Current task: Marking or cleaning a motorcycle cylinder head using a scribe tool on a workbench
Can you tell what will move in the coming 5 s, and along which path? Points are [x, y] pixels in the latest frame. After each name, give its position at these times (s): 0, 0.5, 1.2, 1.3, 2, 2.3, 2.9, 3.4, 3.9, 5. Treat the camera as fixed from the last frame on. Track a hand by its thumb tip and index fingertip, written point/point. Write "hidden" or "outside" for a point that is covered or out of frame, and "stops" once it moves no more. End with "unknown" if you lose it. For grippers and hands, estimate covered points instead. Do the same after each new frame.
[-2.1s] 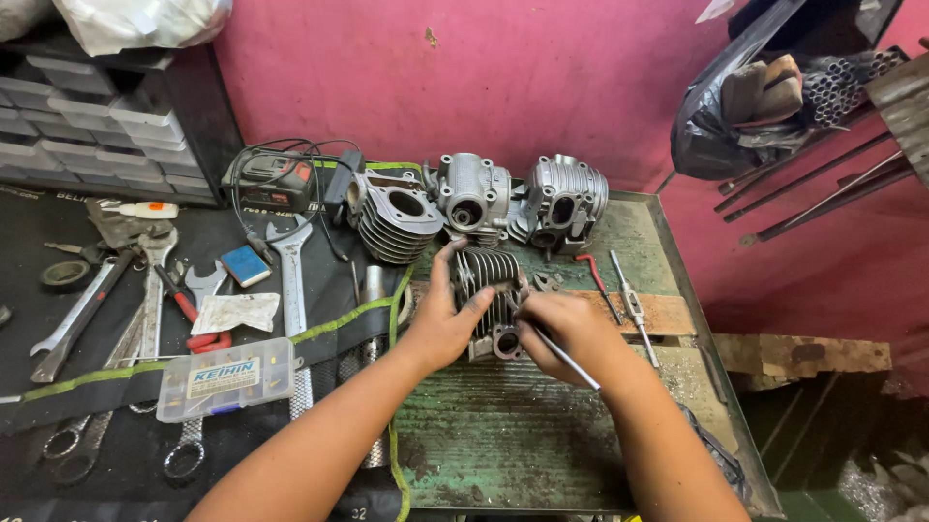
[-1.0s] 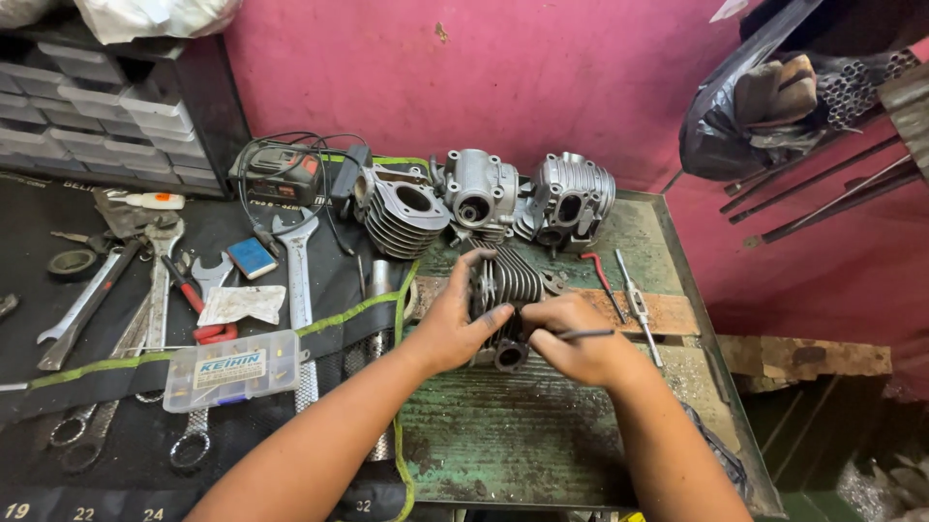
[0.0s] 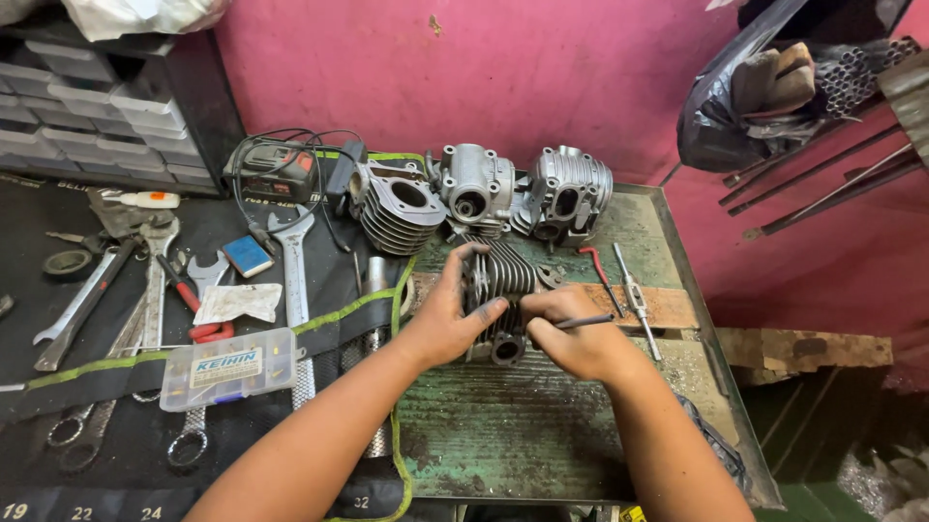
thin metal scribe tool: [569, 323] [580, 317] [581, 342] [581, 340] [571, 330] [580, 329] [573, 323] [588, 322] [570, 312] [579, 306]
left hand: [503, 305]/[488, 252] [501, 304]/[484, 252] [501, 292]/[482, 241] [500, 291]/[480, 241] [498, 294]/[478, 243] [499, 292]/[479, 244] [499, 295]/[477, 244] [494, 287]/[475, 244] [480, 275]/[468, 243] [481, 276]/[470, 244]
right hand: [541, 326]/[521, 335] [547, 318]/[538, 332] [544, 323]/[541, 329] [546, 326]/[526, 323] [545, 331]/[536, 343] [547, 323]/[531, 329] [542, 324]/[532, 335] [554, 324]/[547, 335] [524, 298]/[523, 294] [535, 290]/[529, 291]

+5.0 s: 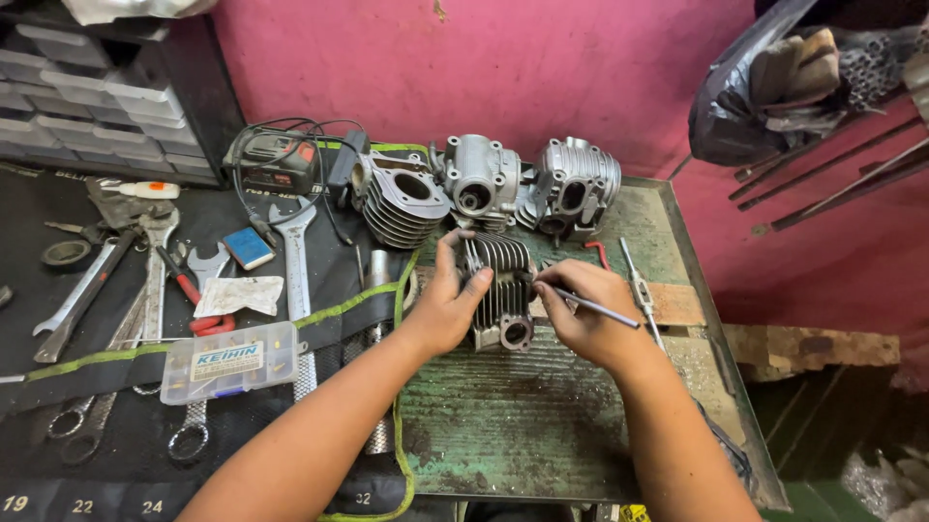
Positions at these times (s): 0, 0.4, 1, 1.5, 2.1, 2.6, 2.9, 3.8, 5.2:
thin metal scribe tool: [585, 303] [573, 293] [559, 302] [547, 306] [562, 288] [568, 276] [563, 285] [573, 277] [595, 280]
left hand: [485, 271]/[474, 238] [494, 280]/[482, 245] [487, 273]/[474, 238] [485, 269]/[474, 237] [487, 271]/[475, 237] [489, 272]/[479, 237] [489, 270]/[477, 234] [488, 272]/[476, 234] [496, 280]/[461, 218]
right hand: [540, 286]/[534, 286] [529, 283]/[522, 280] [513, 288]/[508, 285] [504, 290]/[496, 287] [520, 281]/[511, 281] [531, 273]/[522, 272] [516, 281]/[507, 280] [537, 271]/[529, 273] [549, 286]/[539, 286]

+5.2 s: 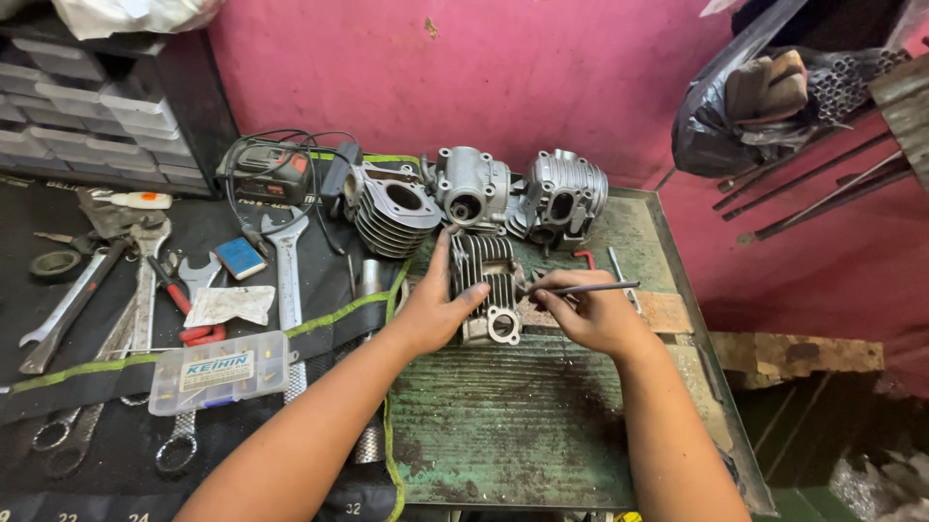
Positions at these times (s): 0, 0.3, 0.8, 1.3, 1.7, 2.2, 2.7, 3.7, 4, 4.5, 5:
left hand: [486, 288]/[452, 227] [490, 297]/[460, 229] [498, 311]/[469, 247] [509, 314]/[468, 251] [508, 312]/[454, 249] [512, 336]/[473, 235] [513, 334]/[485, 250] stops

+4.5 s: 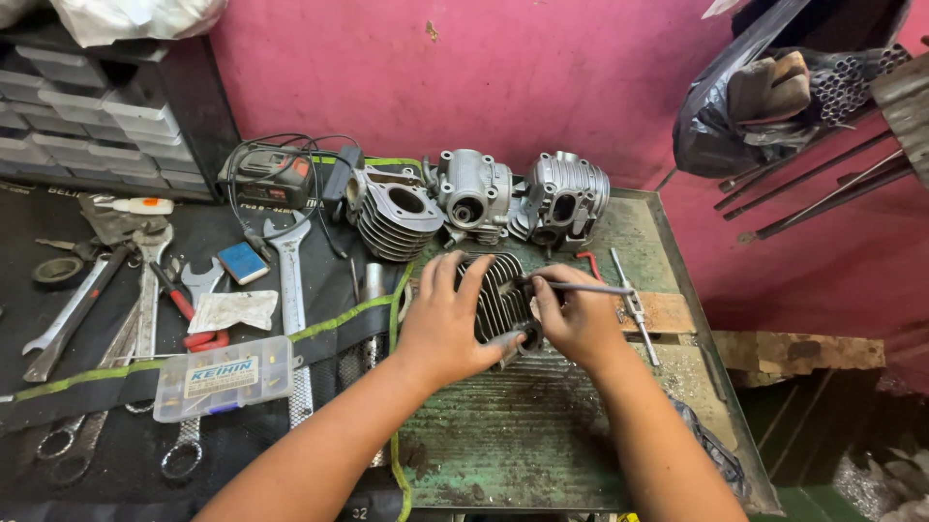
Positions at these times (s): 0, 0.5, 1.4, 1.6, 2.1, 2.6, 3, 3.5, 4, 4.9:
thin metal scribe tool: [576, 287] [571, 297] [567, 303] [575, 290] [560, 301] [567, 292] [571, 285] [558, 302] [578, 284] [576, 283]
right hand: [539, 278]/[531, 280] [532, 281]/[525, 282] [518, 295]/[520, 292] [532, 283]/[531, 282] [517, 290]/[517, 291] [519, 291]/[516, 290] [526, 283]/[521, 284] [511, 292]/[510, 292] [535, 283]/[528, 283] [530, 285]/[526, 286]

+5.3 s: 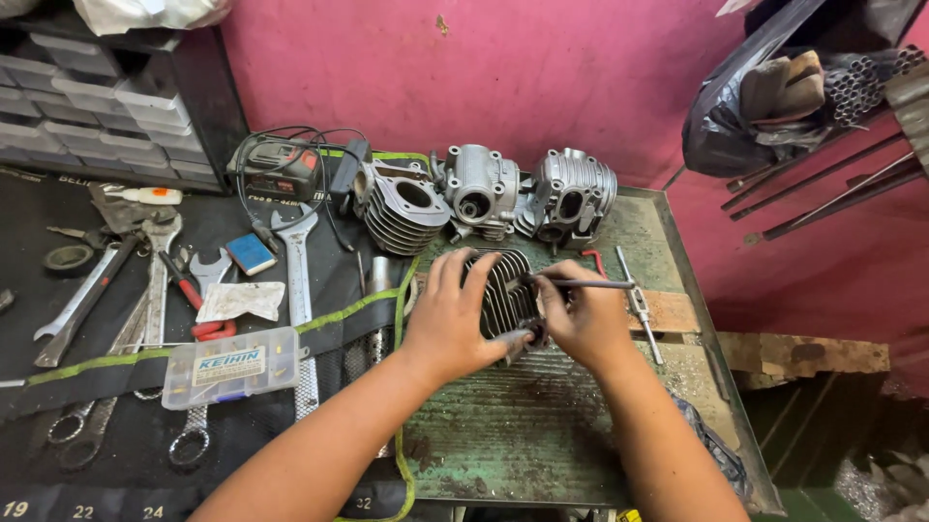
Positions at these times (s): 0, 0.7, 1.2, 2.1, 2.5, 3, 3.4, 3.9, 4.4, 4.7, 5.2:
thin metal scribe tool: [581, 283] [582, 279] [583, 284] [576, 287] [573, 292] [576, 297] [572, 298] [578, 289] [572, 306] [581, 302] [583, 292]
right hand: [538, 280]/[536, 280] [537, 278]/[533, 280] [535, 281]/[527, 282] [529, 287]/[521, 287] [525, 288]/[518, 287] [529, 290]/[525, 288] [519, 295]/[518, 291] [536, 285]/[534, 281] [526, 301]/[515, 293] [540, 304]/[530, 297] [547, 293]/[538, 289]

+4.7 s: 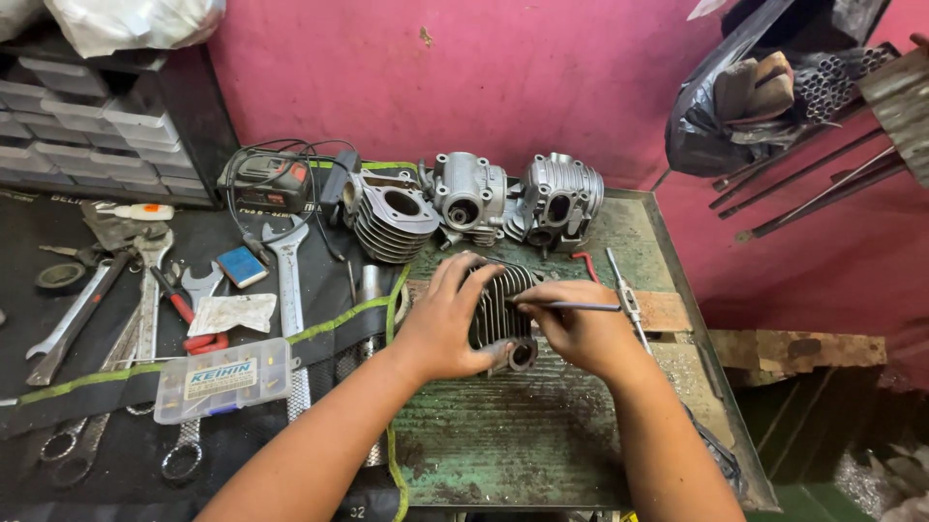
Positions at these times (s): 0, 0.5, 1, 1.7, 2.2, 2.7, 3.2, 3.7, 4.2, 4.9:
thin metal scribe tool: [569, 304] [571, 294] [569, 297] [630, 272] [547, 324] [596, 305] [582, 308] [584, 301] [583, 295] [598, 276]
left hand: [509, 351]/[499, 267] [505, 349]/[498, 266] [505, 345]/[497, 264] [511, 392]/[505, 259] [511, 338]/[480, 258] [513, 338]/[483, 252] [519, 337]/[474, 248] [497, 353]/[498, 260] [504, 352]/[484, 271] [520, 335]/[476, 273]
right hand: [529, 307]/[518, 301] [535, 297]/[527, 293] [522, 300]/[515, 295] [573, 269]/[562, 269] [528, 269]/[524, 271] [551, 275]/[549, 297] [523, 289]/[548, 290] [540, 271]/[561, 279] [558, 267]/[568, 263] [591, 275]/[611, 208]

